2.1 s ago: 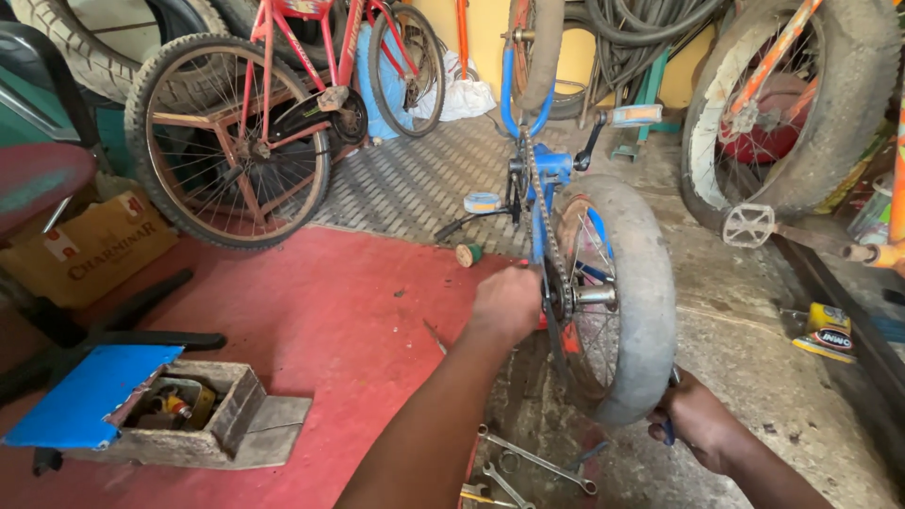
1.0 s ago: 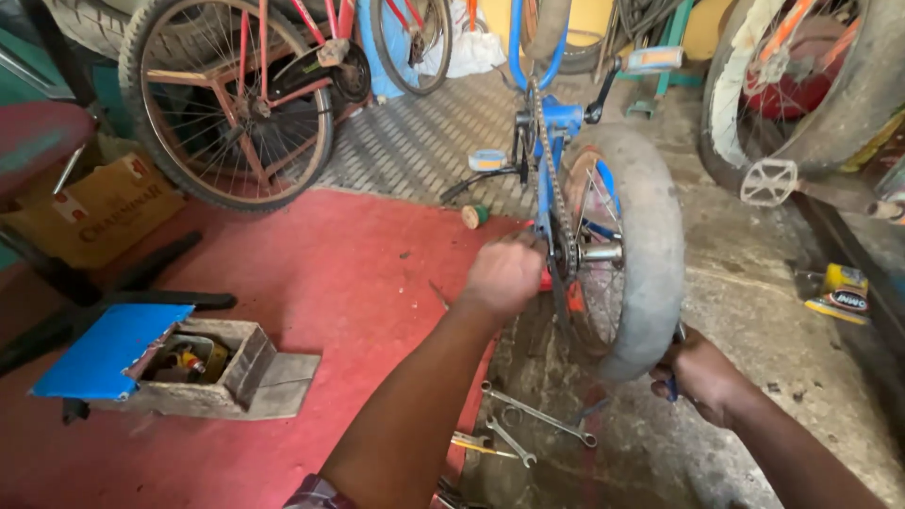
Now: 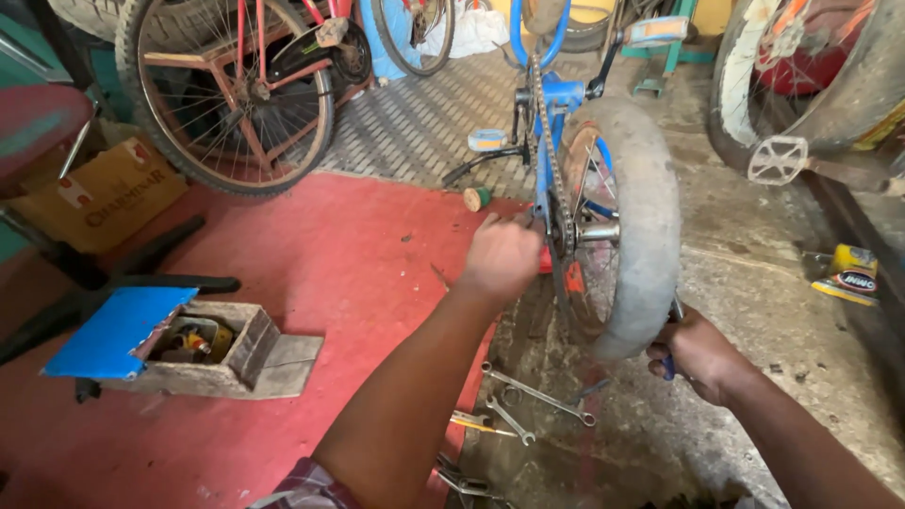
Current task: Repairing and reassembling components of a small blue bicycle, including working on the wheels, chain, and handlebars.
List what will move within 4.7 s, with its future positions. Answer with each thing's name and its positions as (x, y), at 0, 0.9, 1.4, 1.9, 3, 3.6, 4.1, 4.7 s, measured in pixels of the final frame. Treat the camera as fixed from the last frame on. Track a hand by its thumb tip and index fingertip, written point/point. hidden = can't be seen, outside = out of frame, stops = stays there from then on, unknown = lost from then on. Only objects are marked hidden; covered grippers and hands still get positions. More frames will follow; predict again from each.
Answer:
blue-handled pliers: (673, 336) hidden hidden (698, 361) (675, 326) (688, 335) (677, 326) (668, 331)
short silver wrench: hidden (499, 284) (485, 291) (501, 240) (530, 286) (533, 282) (531, 300) (523, 193)
left hand: (532, 242)/(535, 236) (490, 282)/(487, 281) (501, 287)/(487, 292) (502, 257)/(502, 235) (534, 283)/(552, 255) (531, 268)/(545, 275) (544, 314)/(549, 303) (514, 178)/(516, 165)
right hand: (649, 332)/(643, 319) (669, 356)/(666, 358) unknown

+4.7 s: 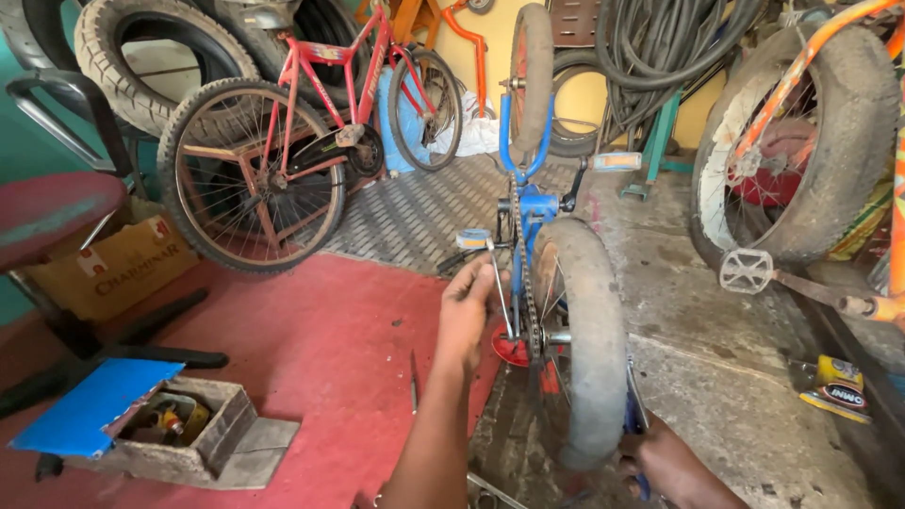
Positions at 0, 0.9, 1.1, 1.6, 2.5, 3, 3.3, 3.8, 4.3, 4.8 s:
blue-handled pliers: (635, 421) (646, 423) (650, 419) (647, 418) (652, 418) (661, 425) (659, 417) (653, 419) stops
short silver wrench: (499, 287) (501, 299) (505, 288) (509, 285) (520, 377) (506, 291) (515, 327) (529, 360) (522, 386) (509, 344)
left hand: (490, 274)/(493, 263) (508, 303)/(516, 311) (514, 296)/(514, 292) (514, 303)/(516, 300) (526, 384)/(531, 367) (497, 266)/(490, 249) (505, 308)/(528, 319) (522, 363)/(512, 339) (534, 354)/(533, 356) (506, 326)/(509, 316)
right hand: (613, 443)/(613, 429) (624, 447)/(618, 433) (630, 443)/(623, 424) (625, 443)/(621, 425) (628, 440)/(625, 423) (640, 449)/(632, 421) (637, 438)/(636, 427) (632, 441)/(627, 427) (635, 442)/(627, 428) (631, 450)/(627, 425)

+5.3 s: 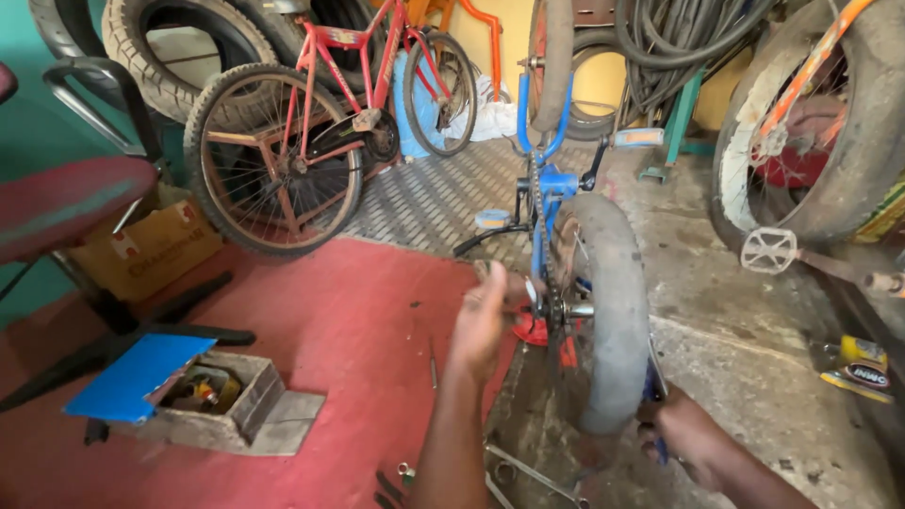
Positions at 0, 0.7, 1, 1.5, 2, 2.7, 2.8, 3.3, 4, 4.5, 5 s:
blue-handled pliers: (656, 390) (661, 412) (658, 406) (654, 392) (651, 408) (658, 391) (658, 401) (665, 392) (661, 408) (677, 399) (665, 399)
short silver wrench: (533, 294) (518, 308) (526, 275) (529, 363) (504, 281) (523, 353) (518, 359) (554, 282) (521, 287) (558, 313) (558, 333)
left hand: (494, 267)/(532, 289) (507, 284)/(523, 303) (505, 251)/(529, 257) (529, 337)/(548, 354) (513, 286)/(519, 287) (517, 354)/(536, 352) (505, 323)/(534, 339) (533, 269)/(522, 249) (527, 289)/(527, 286) (547, 309)/(569, 307) (563, 300)/(555, 307)
right hand: (635, 412)/(631, 399) (636, 434)/(626, 402) (634, 427)/(626, 412) (634, 418)/(634, 406) (624, 425)/(618, 412) (638, 416)/(634, 408) (636, 413)/(630, 412) (641, 411)/(636, 401) (638, 427)/(633, 419) (654, 411)/(644, 400) (645, 417)/(642, 412)

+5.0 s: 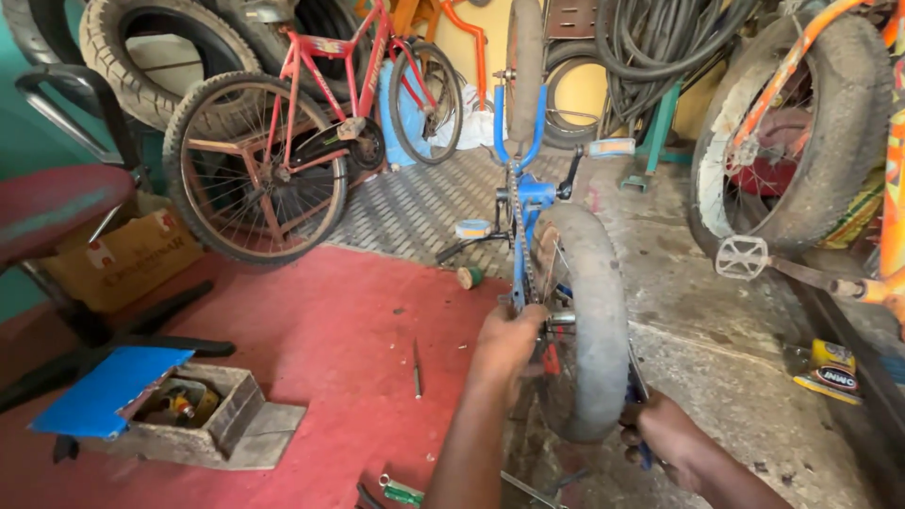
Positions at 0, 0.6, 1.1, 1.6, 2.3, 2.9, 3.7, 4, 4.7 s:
small blue bicycle: (537, 236) (537, 236) (537, 236) (537, 236) (537, 236) (533, 227) (526, 211) stops
blue-handled pliers: (638, 396) (640, 401) (623, 477) hidden hidden hidden hidden hidden hidden
short silver wrench: (534, 334) (530, 360) (486, 332) (566, 244) hidden hidden hidden hidden hidden
left hand: (539, 301)/(532, 309) (538, 359)/(540, 337) (511, 340)/(515, 341) (579, 270)/(570, 236) (508, 253)/(507, 246) (520, 276)/(523, 261) (517, 272)/(517, 261) (515, 266)/(519, 262) (514, 266)/(508, 254)
right hand: (619, 413)/(616, 409) (621, 407)/(614, 401) (618, 472)/(616, 477) (709, 258)/(689, 269) (662, 414)/(653, 417) unknown

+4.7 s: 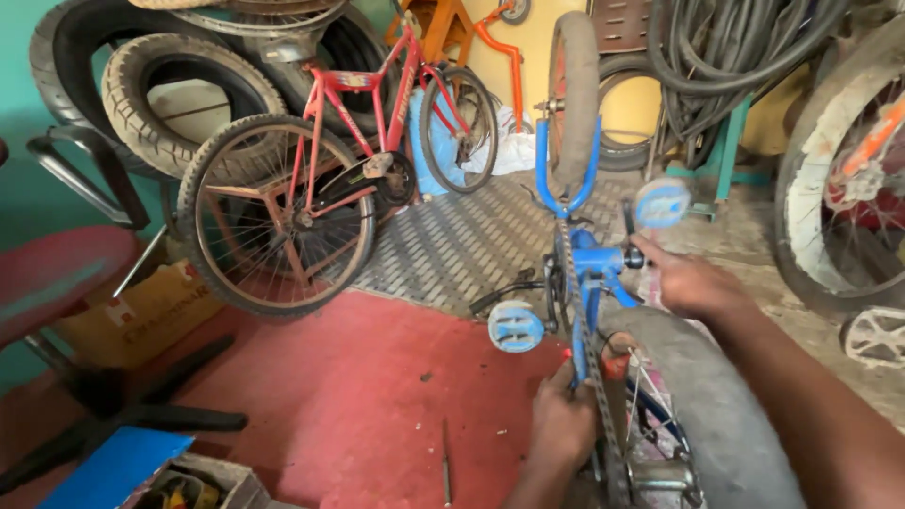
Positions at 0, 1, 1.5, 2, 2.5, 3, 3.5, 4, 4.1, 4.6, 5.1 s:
small blue bicycle: (602, 322) (620, 329) (631, 351) (624, 345) (665, 362) (677, 364) (662, 362) (645, 352) (645, 353) (656, 364) (655, 358)
left hand: (591, 385)/(579, 361) (599, 372)/(600, 366) (598, 383)/(607, 379) (588, 379)/(601, 364) (612, 398)/(628, 379) (610, 378)/(632, 380) (599, 377)/(617, 378) (580, 376)/(599, 373) (576, 377)/(594, 375) (593, 381)/(607, 391) (608, 372)/(625, 377)
right hand: (652, 291)/(641, 239) (869, 494)/(839, 461) outside outside outside outside outside outside outside outside outside

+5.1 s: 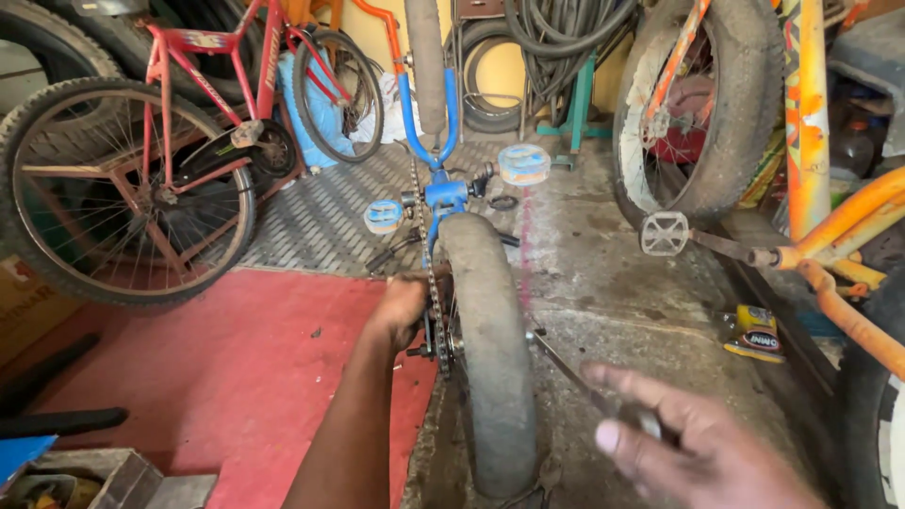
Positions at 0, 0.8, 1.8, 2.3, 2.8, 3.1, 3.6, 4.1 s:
small blue bicycle: (451, 245) (450, 241) (443, 241) (441, 243) (410, 227) (400, 196) (444, 226) (433, 222)
long silver ring spanner: (583, 385) (540, 243) (561, 346) (576, 424) (489, 264) (441, 276) (477, 290) (461, 285)
left hand: (441, 273)/(454, 276) (429, 273)/(441, 263) (425, 271)/(422, 264) (419, 278)/(424, 278) (415, 285)/(418, 282) (395, 224)/(387, 204) (394, 238)/(394, 212) (380, 244)/(380, 240)
right hand: (599, 440)/(594, 389) (527, 225)/(541, 240) unknown

